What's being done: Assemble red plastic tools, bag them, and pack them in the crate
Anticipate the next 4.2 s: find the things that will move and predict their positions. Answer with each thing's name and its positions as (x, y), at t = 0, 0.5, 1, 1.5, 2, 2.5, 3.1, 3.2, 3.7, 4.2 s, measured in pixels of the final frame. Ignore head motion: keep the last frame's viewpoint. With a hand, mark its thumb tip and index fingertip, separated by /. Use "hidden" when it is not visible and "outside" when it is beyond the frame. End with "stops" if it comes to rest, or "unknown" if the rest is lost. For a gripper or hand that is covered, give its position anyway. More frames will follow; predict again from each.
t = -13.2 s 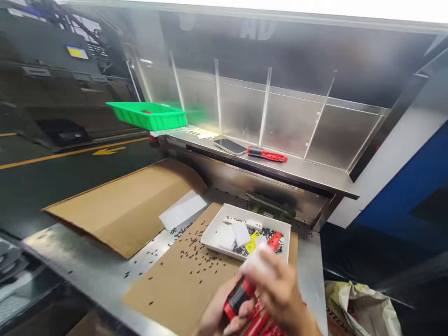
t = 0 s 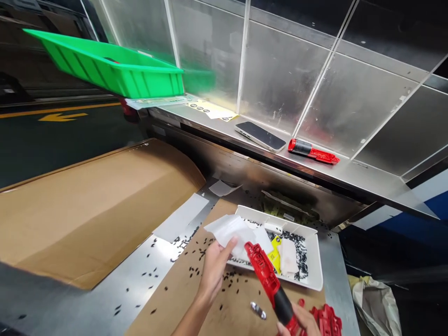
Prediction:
translucent white sleeve bag: (231, 233) (250, 257) (251, 309) outside outside outside outside outside outside outside
left hand: (238, 236)/(238, 235) (249, 270)/(249, 254) (267, 334)/(267, 306) outside/(246, 328) outside outside outside outside outside outside

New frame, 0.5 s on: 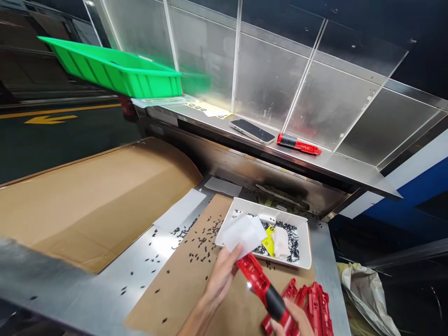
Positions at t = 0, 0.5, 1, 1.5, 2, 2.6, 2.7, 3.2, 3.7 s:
red plastic tool with black grip: hidden (269, 310) (253, 332) outside outside outside outside outside outside
translucent white sleeve bag: (243, 235) (244, 275) (222, 306) outside outside outside outside outside outside
left hand: (242, 243)/(242, 235) (257, 291)/(259, 275) outside/(240, 290) outside outside outside outside outside outside

